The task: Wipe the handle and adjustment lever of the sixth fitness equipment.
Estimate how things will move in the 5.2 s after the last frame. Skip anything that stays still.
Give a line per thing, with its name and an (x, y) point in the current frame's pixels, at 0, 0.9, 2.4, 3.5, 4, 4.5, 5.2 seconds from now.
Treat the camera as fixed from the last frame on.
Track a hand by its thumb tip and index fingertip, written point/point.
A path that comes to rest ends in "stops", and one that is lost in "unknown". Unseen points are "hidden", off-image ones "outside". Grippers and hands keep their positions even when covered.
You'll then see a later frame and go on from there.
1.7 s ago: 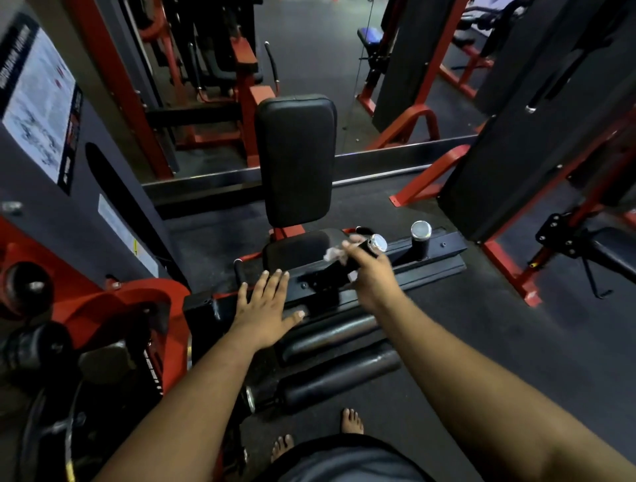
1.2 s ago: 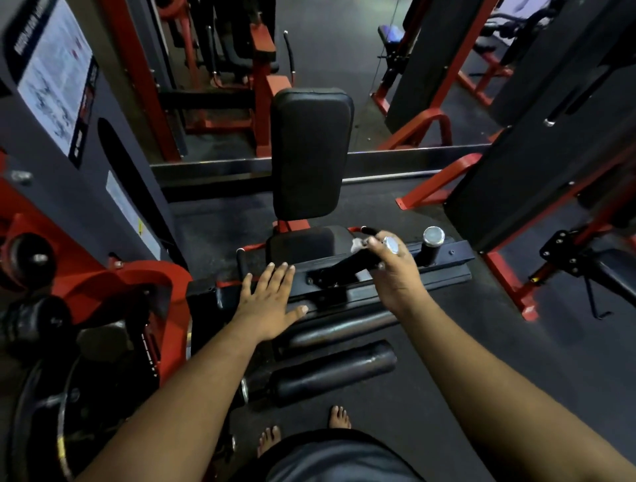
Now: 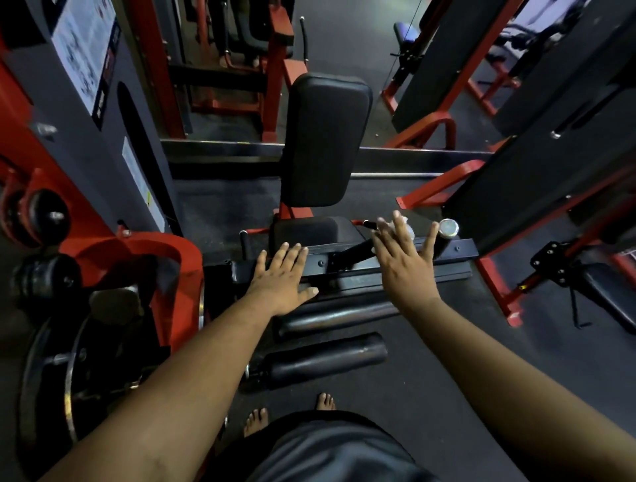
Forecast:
crumpled white wipe: (363, 233) (375, 233) (492, 243) (403, 259) (400, 262) hidden hidden
left hand: (316, 286)/(303, 245) (329, 293)/(316, 252) (477, 274)/(445, 265) (386, 264)/(369, 267) (384, 263)/(363, 268) (381, 261)/(361, 261) (381, 260)/(361, 261)
right hand: (393, 255)/(381, 230) (396, 263)/(378, 242) (493, 244)/(493, 244) (404, 254)/(395, 260) (404, 260)/(395, 261) (396, 256)/(392, 259) (401, 261)/(397, 266)

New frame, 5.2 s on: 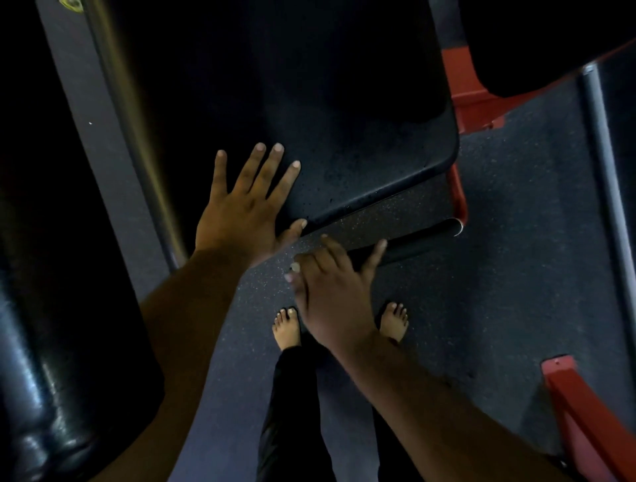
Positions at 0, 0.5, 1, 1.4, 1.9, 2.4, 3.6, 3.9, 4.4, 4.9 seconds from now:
crumpled white wipe: hidden hidden (398, 237) (416, 230) hidden hidden (433, 221) (428, 243) (410, 250) (400, 230)
right hand: (294, 267)/(301, 268) (339, 257)/(337, 257) (413, 236)/(392, 235) (430, 226)/(407, 234) (409, 229)/(401, 239) (381, 241)/(374, 250) (480, 226)/(435, 220) (469, 237)/(423, 232) (442, 252)/(417, 238) (417, 232)/(410, 236)

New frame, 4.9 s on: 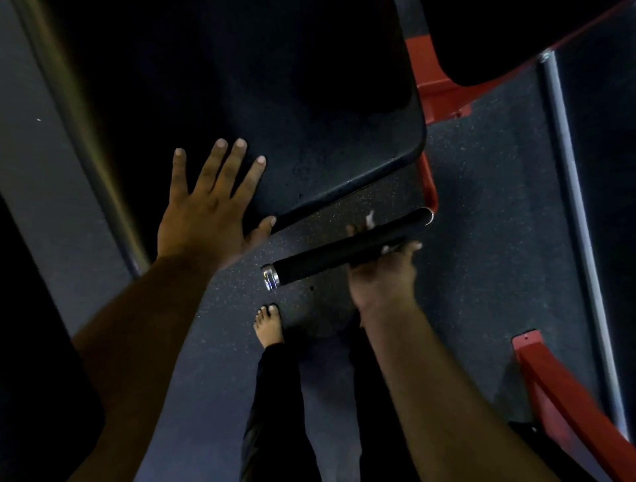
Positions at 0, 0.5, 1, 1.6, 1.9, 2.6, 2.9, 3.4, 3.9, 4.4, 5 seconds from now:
crumpled white wipe: (372, 222) (331, 275) hidden hidden hidden (363, 35) outside hidden hidden hidden hidden
left hand: (271, 213)/(255, 154) (272, 214)/(255, 152) (272, 215)/(255, 153) (273, 213)/(255, 152) (272, 215)/(254, 154) (312, 54)/(276, 23) outside outside outside outside outside
right hand: (388, 223)/(382, 227) (332, 286)/(328, 261) (348, 220)/(358, 247) (361, 224)/(357, 236) (385, 208)/(371, 226) (368, 24)/(368, 31) outside outside outside outside outside

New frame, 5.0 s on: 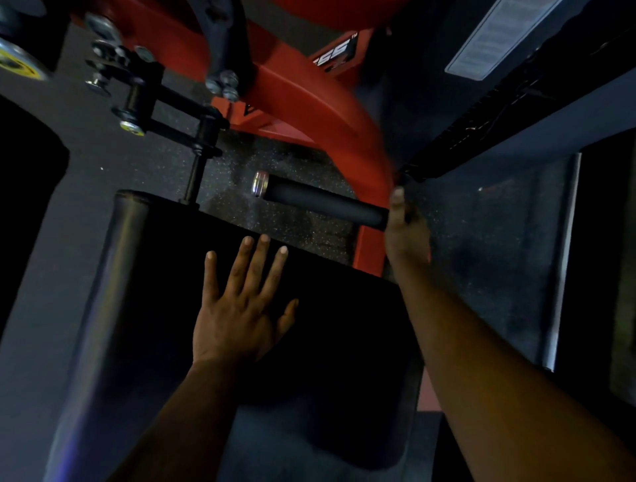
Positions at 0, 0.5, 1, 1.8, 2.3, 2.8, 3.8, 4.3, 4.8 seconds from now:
crumpled white wipe: hidden hidden hidden hidden hidden (324, 208) hidden hidden (381, 240)
right hand: (401, 186)/(383, 214) (419, 184)/(403, 213) (408, 190)/(401, 210) (316, 183)/(343, 201) (300, 201)/(326, 190) (299, 207)/(318, 176) (301, 197)/(337, 196) (363, 195)/(371, 210) (399, 217)/(400, 207)

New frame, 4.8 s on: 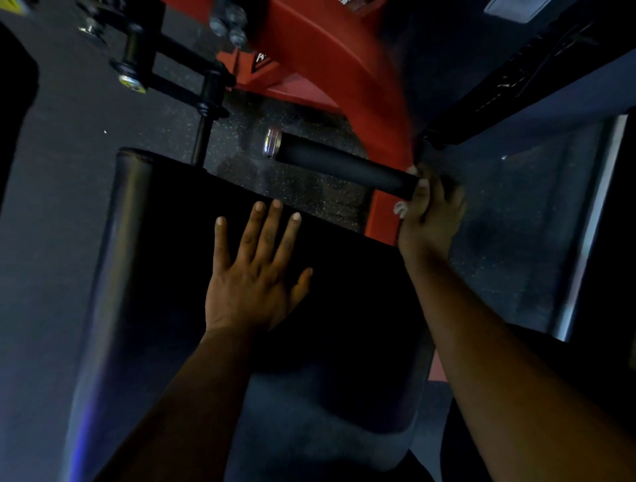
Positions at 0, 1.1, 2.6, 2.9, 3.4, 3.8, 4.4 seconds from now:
crumpled white wipe: (401, 209) (375, 159) hidden (312, 176) (320, 140) (381, 176) (422, 185)
right hand: (424, 183)/(424, 172) (360, 187)/(386, 158) unknown

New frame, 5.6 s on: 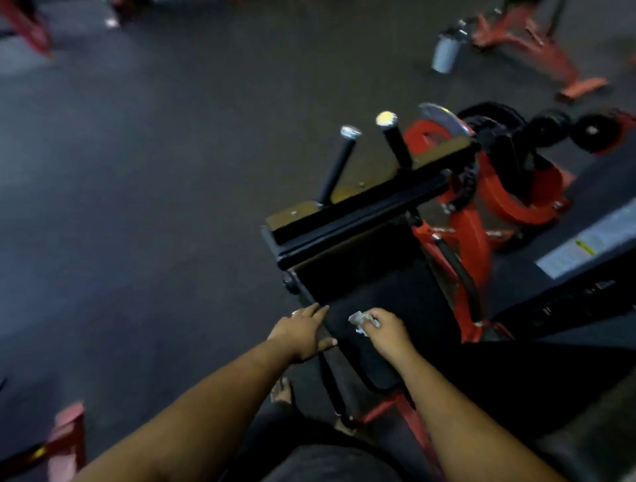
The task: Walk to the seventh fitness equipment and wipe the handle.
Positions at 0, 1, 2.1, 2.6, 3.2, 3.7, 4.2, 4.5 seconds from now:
crumpled white wipe: (362, 321) outside hidden hidden hidden outside outside outside
left hand: (336, 338)/(326, 301) outside unknown
right hand: (358, 321)/(363, 331) outside unknown

